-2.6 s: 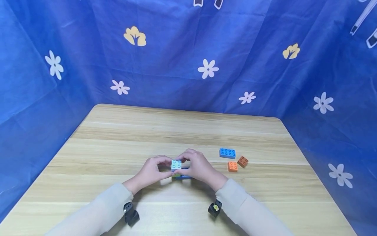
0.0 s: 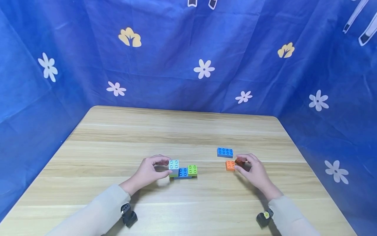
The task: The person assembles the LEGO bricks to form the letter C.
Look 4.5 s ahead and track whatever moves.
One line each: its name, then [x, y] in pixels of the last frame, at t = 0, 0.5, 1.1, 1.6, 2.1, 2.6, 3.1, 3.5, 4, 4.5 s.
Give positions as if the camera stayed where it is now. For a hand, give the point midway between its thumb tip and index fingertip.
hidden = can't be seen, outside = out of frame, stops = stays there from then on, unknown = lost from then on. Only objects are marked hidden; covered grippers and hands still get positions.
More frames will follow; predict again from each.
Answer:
brown square brick: [240, 162] [240, 160] [241, 159] [226, 150] [202, 151] [182, 157] [175, 162] stops
right hand: [227, 163] [232, 161] [231, 159] [216, 151] [193, 152] [172, 158] [164, 162] stops

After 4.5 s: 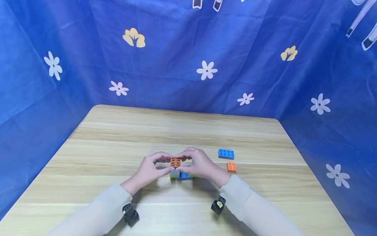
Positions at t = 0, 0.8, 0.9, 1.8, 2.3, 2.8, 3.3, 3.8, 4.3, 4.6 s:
long blue brick: [226, 154] [226, 154] [226, 154] [227, 154] [226, 153] [214, 149] [192, 152] [184, 157] stops
right hand: [165, 164] [186, 157] [189, 157] [214, 153] [213, 153] [200, 149] [179, 153] [170, 159] stops

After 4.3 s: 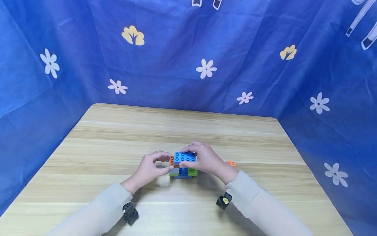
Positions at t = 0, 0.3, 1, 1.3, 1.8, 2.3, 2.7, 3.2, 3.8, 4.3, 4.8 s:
right hand: [170, 159] [170, 160] [170, 160] [170, 160] [170, 161] [170, 161] [172, 160] [193, 161] [214, 162] [220, 167] [214, 164]

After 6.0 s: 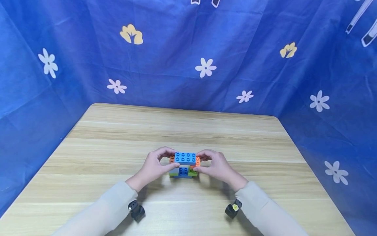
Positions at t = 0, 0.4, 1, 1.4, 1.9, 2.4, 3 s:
left hand: [168, 160] [168, 161] [167, 160] [167, 160] [167, 159] [161, 159] [161, 166]

